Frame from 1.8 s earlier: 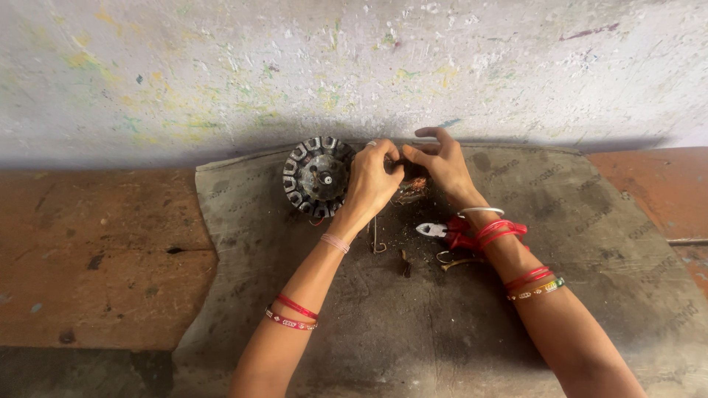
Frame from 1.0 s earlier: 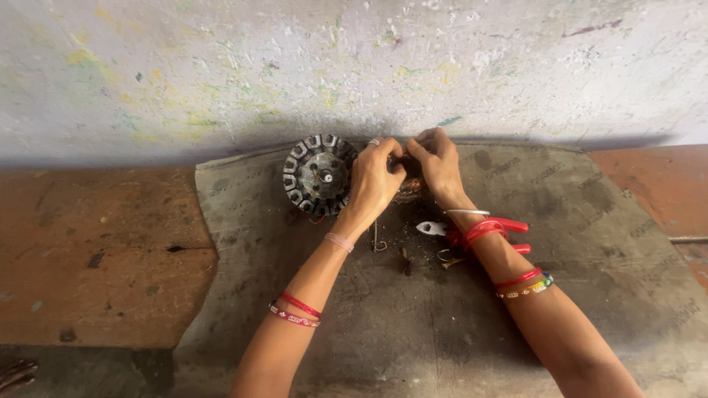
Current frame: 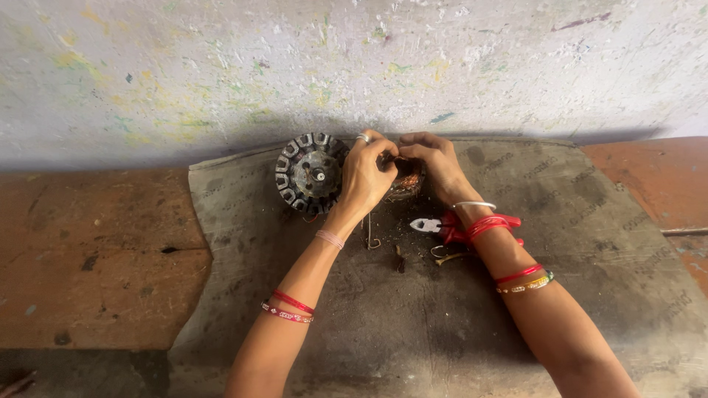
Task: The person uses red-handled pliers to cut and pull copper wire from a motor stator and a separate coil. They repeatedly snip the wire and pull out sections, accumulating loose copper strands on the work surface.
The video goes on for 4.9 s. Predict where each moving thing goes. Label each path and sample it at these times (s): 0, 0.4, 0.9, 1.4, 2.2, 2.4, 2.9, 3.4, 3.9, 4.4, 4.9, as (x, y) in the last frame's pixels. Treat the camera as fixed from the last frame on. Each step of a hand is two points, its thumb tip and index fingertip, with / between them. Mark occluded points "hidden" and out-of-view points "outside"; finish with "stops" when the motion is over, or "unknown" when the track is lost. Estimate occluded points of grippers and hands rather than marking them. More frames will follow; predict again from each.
left hand: (391, 165)/(392, 158) (391, 168)/(391, 165) (388, 168)/(387, 147) (396, 164)/(395, 156) (403, 165)/(396, 157) (407, 164)/(399, 160) (408, 165)/(396, 160) (406, 166)/(404, 162) (404, 168)/(398, 166) (400, 165)/(397, 159) (399, 159)/(400, 156)
right hand: (407, 151)/(402, 141) (406, 151)/(415, 132) (411, 141)/(406, 139) (410, 144)/(415, 134) (401, 148)/(405, 142) (404, 143)/(403, 139) (421, 130)/(407, 137) (403, 148)/(406, 137) (405, 148)/(405, 141) (413, 154)/(403, 141) (414, 149)/(402, 138)

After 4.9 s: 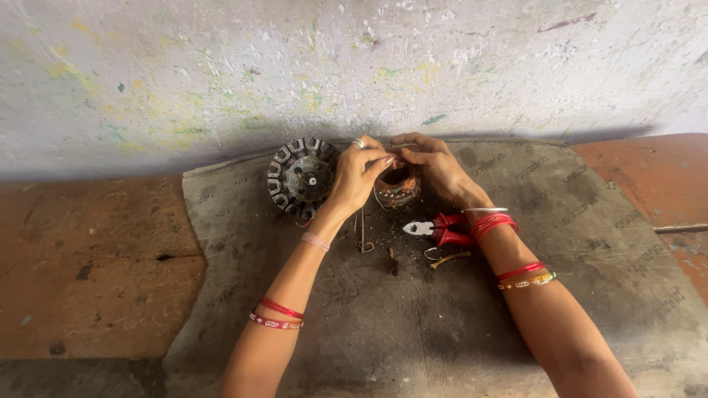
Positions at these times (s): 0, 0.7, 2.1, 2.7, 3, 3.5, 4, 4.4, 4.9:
small copper-wound stator coil: (396, 181) (398, 183) (398, 183) (394, 183) (397, 183) (397, 185) (394, 178) (385, 168) (384, 161)
red-handled pliers: (447, 230) (447, 230) (447, 230) (442, 232) (442, 233) (440, 227) (454, 201) (438, 196) (426, 198)
left hand: (389, 162)/(390, 159) (398, 164)/(396, 168) (389, 165)/(391, 163) (359, 157)/(378, 140) (380, 158)/(385, 155) (388, 165)/(389, 158) (406, 211)/(386, 132) (363, 169)/(393, 126) (384, 167)/(385, 151)
right hand: (405, 152)/(392, 141) (404, 154)/(391, 143) (428, 153)/(421, 137) (483, 247)/(466, 207) (490, 246)/(456, 202) (467, 242)/(460, 215) (460, 216)/(482, 226) (439, 197)/(446, 219) (425, 199)/(431, 216)

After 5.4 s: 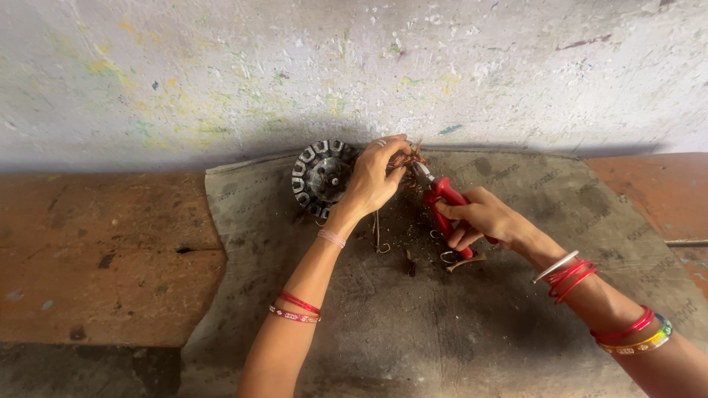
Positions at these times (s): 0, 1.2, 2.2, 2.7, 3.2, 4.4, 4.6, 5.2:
red-handled pliers: (442, 200) (443, 202) (464, 205) (448, 212) (446, 225) stops
left hand: (403, 170)/(408, 154) (398, 172)/(406, 162) (410, 178)/(405, 162) (402, 161)/(407, 158) (403, 160)/(407, 152) (410, 160)/(410, 153) (404, 157)/(408, 152) (404, 156)/(409, 152)
right hand: (440, 203)/(445, 220) (439, 208)/(435, 213) (452, 203)/(446, 218) (436, 226)/(463, 214) (419, 173)/(419, 159) (433, 169)/(431, 157) (426, 170)/(427, 157) (434, 161)/(437, 159)

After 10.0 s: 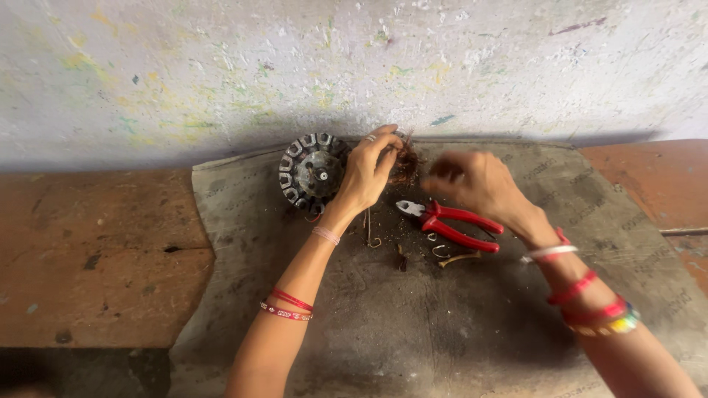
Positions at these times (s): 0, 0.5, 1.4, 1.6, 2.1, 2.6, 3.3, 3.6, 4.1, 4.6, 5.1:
red-handled pliers: (440, 219) (440, 219) (431, 206) (429, 204) (429, 202) (427, 204) (437, 210) (432, 203) (427, 210) stops
left hand: (394, 151)/(398, 148) (392, 161)/(400, 150) (396, 160)/(398, 149) (397, 160)/(398, 148) (396, 162)/(398, 148) (396, 162)/(398, 148) (391, 163)/(397, 149) (400, 171)/(397, 149) (393, 158)/(399, 149) stops
right hand: (432, 186)/(436, 175) (471, 247)/(473, 210) (435, 212)/(437, 224) (438, 210)/(435, 222) (434, 210)/(436, 223) (423, 224)/(414, 226) (428, 212)/(423, 232) (425, 203)/(415, 226) (421, 209)/(416, 228) (417, 205)/(419, 224) (415, 205)/(416, 225)

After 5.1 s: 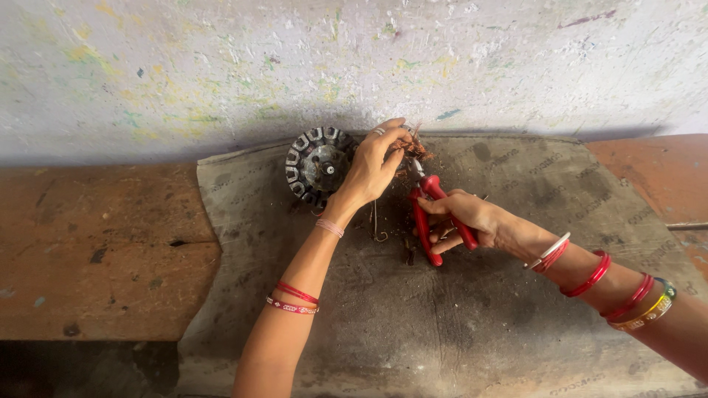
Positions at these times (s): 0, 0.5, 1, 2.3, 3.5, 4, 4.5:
red-handled pliers: (430, 199) (429, 199) (430, 198) (430, 204) (426, 197) (434, 201) (450, 205)
right hand: (421, 198)/(422, 218) (421, 199)/(419, 215) (423, 200)/(418, 210) (421, 201)/(414, 219) (413, 201)/(411, 211) (418, 211)/(422, 216) (436, 218)/(446, 228)

